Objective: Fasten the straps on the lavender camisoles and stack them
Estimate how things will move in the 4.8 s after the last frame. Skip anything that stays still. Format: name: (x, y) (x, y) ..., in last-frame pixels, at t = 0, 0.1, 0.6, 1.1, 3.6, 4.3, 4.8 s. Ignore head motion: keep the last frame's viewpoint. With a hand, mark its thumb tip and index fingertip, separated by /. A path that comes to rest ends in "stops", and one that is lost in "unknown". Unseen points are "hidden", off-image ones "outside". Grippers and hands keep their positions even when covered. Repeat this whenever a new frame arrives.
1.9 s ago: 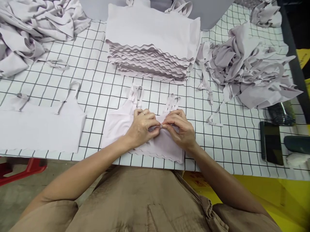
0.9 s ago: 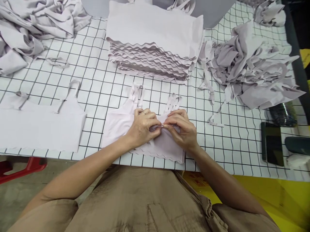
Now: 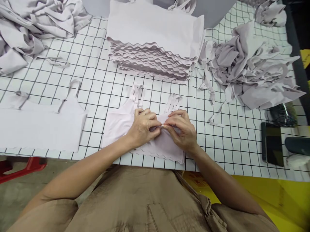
left hand: (160, 125)/(160, 130) (160, 125)/(160, 130) (159, 124)/(161, 129) (163, 129)/(161, 123) (136, 132)/(140, 116) unknown
right hand: (165, 125)/(164, 129) (165, 124)/(165, 129) (167, 126)/(166, 130) (167, 110)/(174, 113) (275, 131)/(267, 131) unknown

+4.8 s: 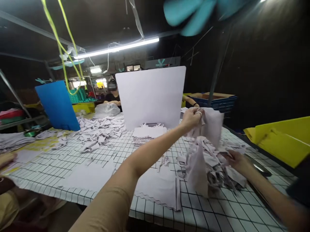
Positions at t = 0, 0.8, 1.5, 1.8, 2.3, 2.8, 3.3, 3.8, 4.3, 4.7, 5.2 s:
lavender camisole: (206, 126) (217, 142) (188, 135) (186, 135) (166, 137) (156, 141) (145, 146) (151, 135) (158, 136) (158, 134) (149, 132)
left hand: (203, 111)/(204, 117) (193, 134)/(196, 132) (187, 123)/(185, 125) (182, 121)/(181, 123) (162, 133)/(163, 131) (146, 133)/(146, 132) (145, 128)/(144, 134) (143, 137)/(141, 137) (140, 133)/(145, 133) (156, 139)/(157, 141) (130, 128)/(131, 129)

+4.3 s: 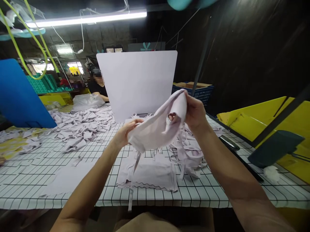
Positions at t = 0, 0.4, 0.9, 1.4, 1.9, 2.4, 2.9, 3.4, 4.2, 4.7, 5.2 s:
lavender camisole: (157, 127) (160, 125) (148, 124) (144, 126) (143, 124) (152, 120) (140, 128) (147, 130) (146, 116) (150, 143) (148, 115)
left hand: (138, 126)/(143, 125) (157, 131)/(157, 133) (126, 121)/(127, 122) (135, 105)/(136, 106) (132, 107)/(132, 109) (142, 112)/(141, 110) (134, 108)/(133, 105) (137, 110)/(138, 114) (126, 108)/(123, 109) (133, 139)/(132, 144) (128, 113)/(126, 111)

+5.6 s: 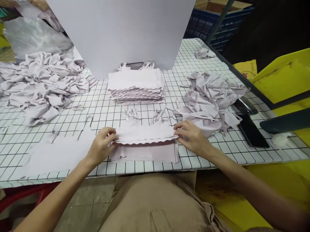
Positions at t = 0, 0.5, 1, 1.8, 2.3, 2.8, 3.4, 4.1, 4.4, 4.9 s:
lavender camisole: (145, 133) (146, 144) (147, 144) (147, 145) (147, 144) (141, 151) (141, 148) (141, 145) stops
left hand: (114, 137)/(117, 139) (112, 152)/(125, 148) (130, 127)/(135, 126) (130, 128)/(134, 126) (130, 129)/(134, 127) (126, 120)/(132, 122) (122, 121)/(132, 126) (126, 126)/(127, 127) (133, 137)/(129, 134) (134, 135)/(132, 137)
right hand: (178, 133)/(174, 137) (171, 151)/(166, 144) (136, 108)/(136, 108) (136, 111)/(132, 111) (142, 94)/(137, 95) (135, 130)/(124, 131) (121, 122)/(129, 124) (127, 126)/(125, 127) (132, 127)/(132, 129) (131, 131)/(132, 134)

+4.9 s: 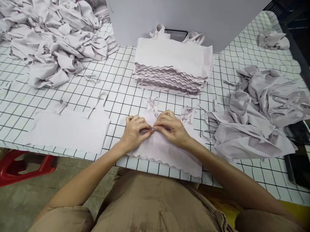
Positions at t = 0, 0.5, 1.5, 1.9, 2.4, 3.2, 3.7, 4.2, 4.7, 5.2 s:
lavender camisole: (165, 146) (164, 146) (164, 145) (164, 146) (165, 145) (168, 143) (175, 147) (184, 152) (185, 156) (183, 157)
left hand: (153, 131)/(151, 132) (152, 130)/(151, 132) (152, 130)/(151, 132) (152, 130)/(151, 132) (149, 130)/(144, 129) (184, 124)/(185, 125) (218, 124)/(204, 122) (211, 130)/(205, 136) (230, 121)/(218, 118) (229, 133)/(209, 132)
right hand: (154, 126)/(153, 130) (153, 127)/(152, 130) (153, 127)/(153, 131) (157, 127)/(156, 132) (147, 90)/(155, 99) (202, 105)/(190, 106) (212, 112)/(203, 114) (237, 113)/(224, 114) (243, 112)/(232, 100) (218, 132)/(206, 126)

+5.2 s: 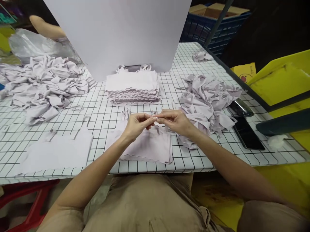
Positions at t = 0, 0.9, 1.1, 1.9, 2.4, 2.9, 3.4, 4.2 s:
left hand: (160, 119)/(155, 122) (149, 136)/(149, 136) stops
right hand: (157, 121)/(152, 119) (151, 129)/(150, 132) (149, 131)/(149, 134) stops

